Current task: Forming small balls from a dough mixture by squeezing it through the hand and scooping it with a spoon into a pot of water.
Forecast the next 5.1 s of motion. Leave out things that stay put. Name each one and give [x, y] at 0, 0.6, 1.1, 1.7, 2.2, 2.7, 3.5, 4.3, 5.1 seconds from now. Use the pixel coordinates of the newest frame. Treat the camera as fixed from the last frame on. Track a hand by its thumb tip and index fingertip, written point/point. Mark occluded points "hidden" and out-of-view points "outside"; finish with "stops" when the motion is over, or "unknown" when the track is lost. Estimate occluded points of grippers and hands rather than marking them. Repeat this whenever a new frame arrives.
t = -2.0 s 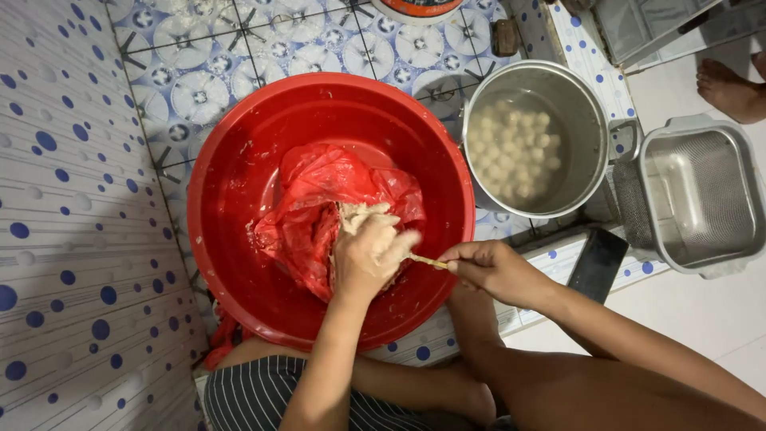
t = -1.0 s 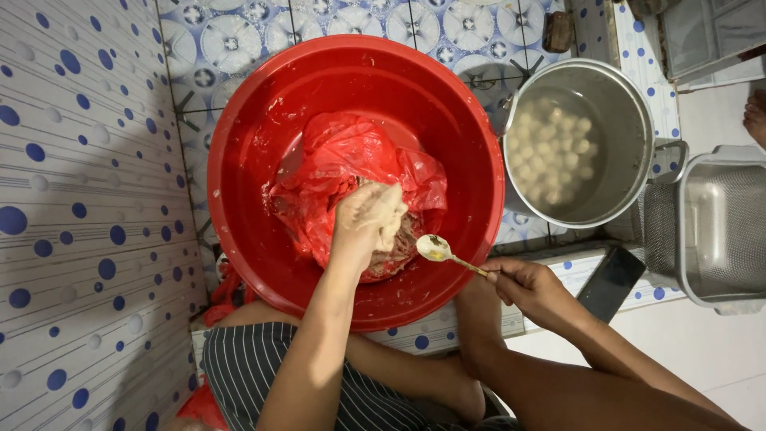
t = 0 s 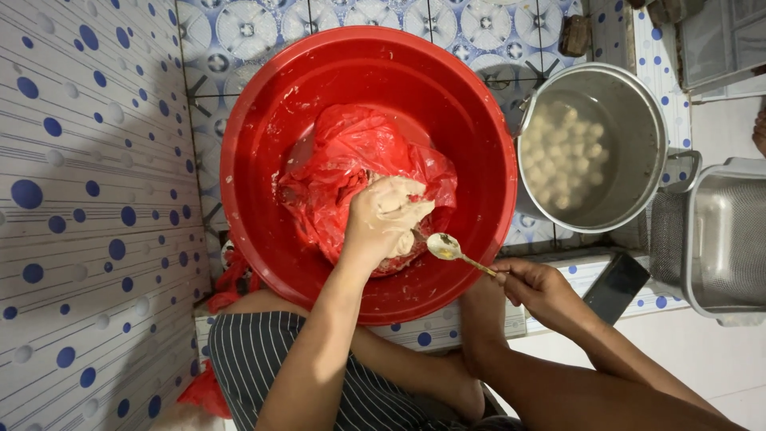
gold metal spoon: [466, 259] [466, 259] [467, 259] [498, 199] [444, 205] [447, 227] [580, 203] [453, 259] [471, 253]
handful of beige dough: [395, 211] [391, 214] [389, 217] [391, 211] [403, 227] [401, 223] [395, 213] [415, 223] [380, 201]
small dough ball: hidden hidden hidden hidden [399, 210] [414, 212] hidden hidden hidden
left hand: [432, 212]/[421, 190] [410, 200]/[409, 213] [423, 210]/[404, 213] [424, 212]/[414, 189] [440, 219]/[421, 223] [420, 218]/[410, 219] [410, 216]/[408, 216] [425, 184]/[414, 212] [400, 185]/[375, 197]
right hand: [499, 279]/[487, 278] [503, 278]/[489, 276] [503, 280]/[488, 276] [532, 235]/[521, 222] [487, 242]/[475, 225] [477, 251]/[464, 250] [596, 229]/[591, 221] [483, 273]/[471, 272] [507, 275]/[494, 269]

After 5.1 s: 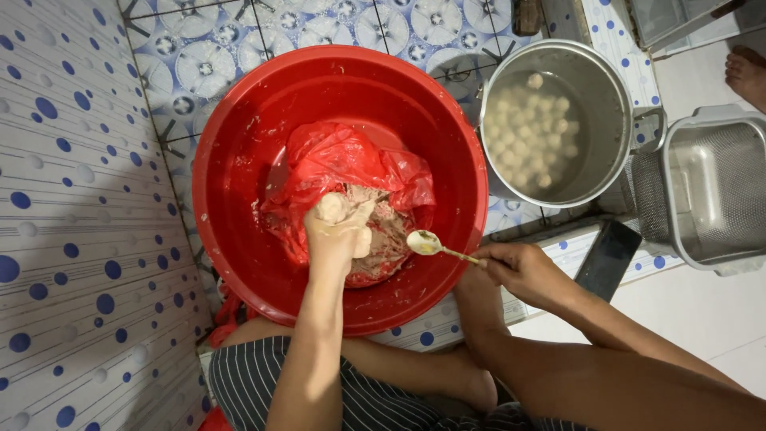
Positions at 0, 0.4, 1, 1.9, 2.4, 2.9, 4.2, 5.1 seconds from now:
gold metal spoon: [446, 250] [449, 252] [448, 252] [447, 255] [446, 254] [452, 222] [428, 226] [548, 170]
handful of beige dough: [345, 219] [354, 220] [369, 226] [367, 223] [370, 230] [369, 225] [383, 229] [379, 223]
small dough ball: hidden hidden hidden [363, 214] [366, 223] hidden [405, 215] hidden
left hand: [361, 200]/[338, 217] [358, 188]/[366, 214] [399, 208]/[377, 221] [401, 214]/[381, 212] [390, 219]/[384, 215] [399, 214]/[390, 219] [400, 224]/[397, 218] [398, 217]/[395, 212]
right hand: [484, 265]/[472, 261] [486, 267]/[474, 264] [485, 268]/[473, 265] [484, 270]/[472, 267] [483, 269]/[470, 266] [492, 245]/[480, 237] [472, 243]/[460, 238] [568, 195]/[562, 186]

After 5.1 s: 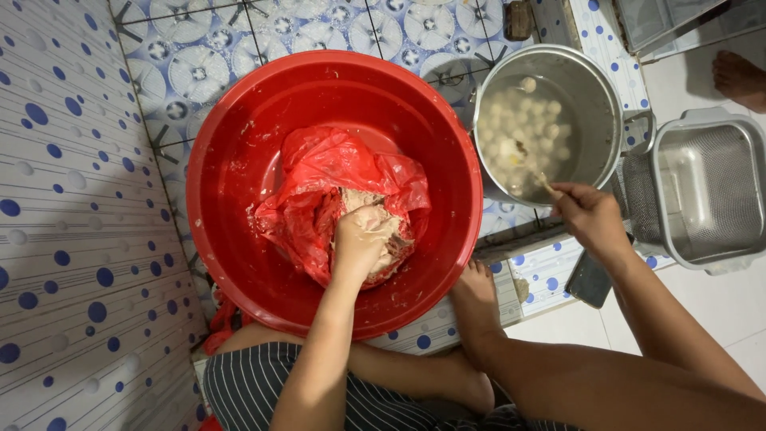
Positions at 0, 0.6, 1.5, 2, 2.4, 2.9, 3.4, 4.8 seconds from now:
gold metal spoon: [537, 174] [422, 262] [469, 217] [476, 214] [475, 215] [474, 216] [471, 211] [410, 229]
handful of beige dough: [371, 227] [381, 233] [345, 219] [338, 223] [348, 220] [357, 229] [362, 225] [376, 235]
small dough ball: hidden hidden hidden hidden hidden [353, 221] hidden [385, 220]
left hand: [390, 221]/[387, 217] [385, 202]/[391, 216] [362, 215]/[343, 187] [366, 204]/[349, 205] [363, 194]/[357, 208] [388, 220]/[372, 224] [388, 219]/[382, 215] [401, 221]/[394, 220]
right hand: [557, 199]/[551, 189] [459, 268]/[446, 270] [511, 241]/[497, 233] [519, 237]/[505, 232] [518, 239]/[504, 233] [517, 240]/[503, 234] [514, 237]/[502, 230] [454, 245]/[442, 242]

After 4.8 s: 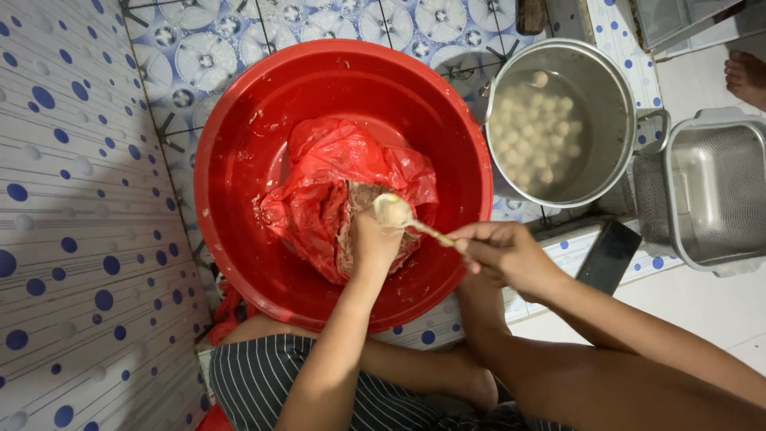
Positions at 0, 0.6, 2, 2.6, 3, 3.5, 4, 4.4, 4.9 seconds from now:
gold metal spoon: [418, 225] [552, 175] [434, 247] [451, 241] [465, 220] [462, 226] [465, 226] [462, 228] [466, 212]
handful of beige dough: [382, 230] [374, 220] [383, 216] [363, 220] [313, 205] [327, 211] [331, 210] [342, 213] [359, 209]
small dough ball: [393, 214] [533, 169] hidden hidden hidden hidden hidden hidden hidden
left hand: [408, 216]/[400, 215] [390, 215]/[385, 225] [390, 193]/[399, 197] [392, 207]/[380, 209] [333, 185]/[335, 191] [358, 197]/[343, 201] [358, 189]/[353, 196] [366, 200]/[358, 206] [393, 209]/[377, 189]
right hand: [462, 243]/[450, 239] [574, 197]/[570, 191] [473, 259]/[461, 256] [489, 259]/[476, 256] [505, 243]/[492, 236] [502, 249]/[490, 239] [507, 250]/[494, 241] [503, 250]/[490, 242] [503, 240]/[491, 229]

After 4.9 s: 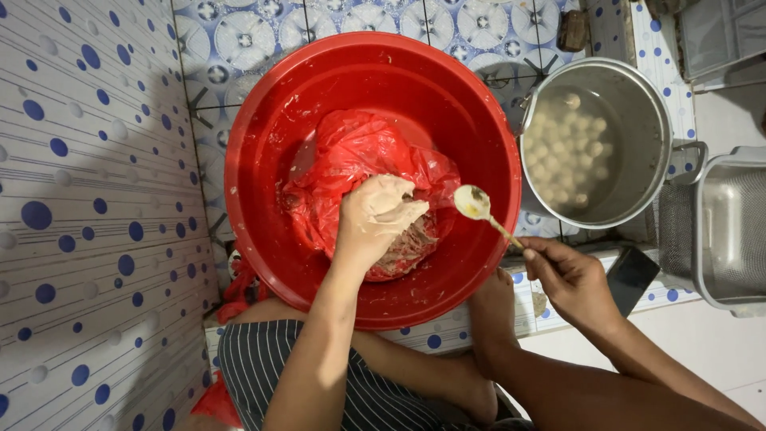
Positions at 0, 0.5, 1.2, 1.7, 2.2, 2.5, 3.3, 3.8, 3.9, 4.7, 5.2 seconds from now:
gold metal spoon: [493, 221] [456, 210] [453, 228] [565, 192] [593, 186] [527, 204] [460, 245] [433, 246] [434, 240] [484, 218] [486, 217]
handful of beige dough: [388, 205] [405, 224] [407, 229] [398, 217] [401, 218] [409, 220] [423, 217] [396, 216] [399, 215] [406, 214] [410, 213]
small dough ball: hidden [403, 212] [427, 216] [544, 166] hidden hidden hidden hidden hidden hidden hidden
left hand: [423, 209]/[408, 188] [446, 219]/[425, 220] [432, 223]/[426, 221] [414, 220]/[411, 215] [424, 218]/[414, 223] [436, 206]/[410, 211] [436, 195]/[443, 221] [372, 176]/[398, 185] [379, 182]/[401, 188] [431, 204]/[419, 202] [426, 201]/[426, 211]
right hand: [529, 254]/[517, 242] [503, 249]/[490, 231] [487, 256]/[472, 248] [586, 222]/[576, 219] [612, 220]/[604, 209] [571, 234]/[555, 226] [494, 258]/[481, 255] [489, 270]/[462, 250] [488, 267]/[462, 248] [517, 247]/[504, 236] [520, 245]/[507, 234]

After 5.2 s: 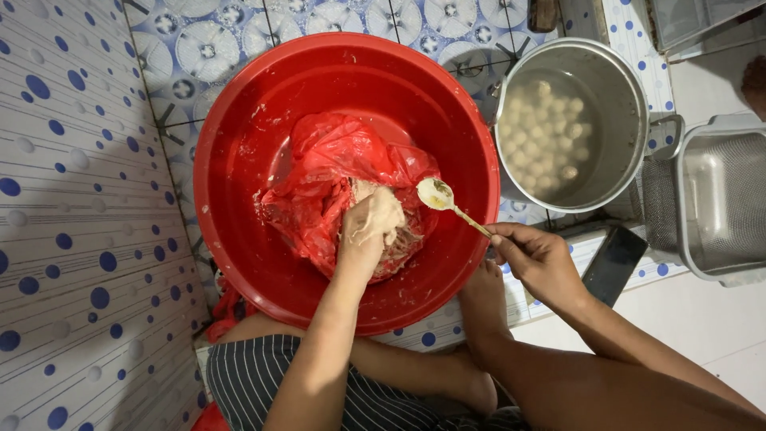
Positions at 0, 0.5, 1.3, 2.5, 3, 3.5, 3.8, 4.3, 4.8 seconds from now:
gold metal spoon: [458, 212] [458, 215] [458, 214] [427, 211] [424, 223] [523, 167] [552, 169] [552, 174] [551, 163]
handful of beige dough: [381, 215] [379, 224] [392, 231] [395, 233] [388, 232] [388, 220] [386, 217] [380, 221] [348, 199]
small dough ball: hidden [375, 215] [392, 222] [396, 221] [398, 215] [498, 143] [531, 164] hidden hidden
left hand: [395, 202]/[397, 212] [407, 213]/[396, 222] [426, 235]/[407, 225] [428, 232]/[408, 239] [413, 220]/[404, 220] [399, 220]/[402, 219] [392, 221]/[392, 226] [390, 216]/[404, 231] [353, 174]/[360, 178]
right hand: [494, 238]/[481, 228] [496, 239]/[483, 230] [497, 242]/[485, 231] [478, 243]/[463, 230] [462, 251]/[449, 247] [551, 194]/[544, 188] [583, 194]/[573, 180] [584, 194]/[572, 189] [585, 191]/[573, 176]

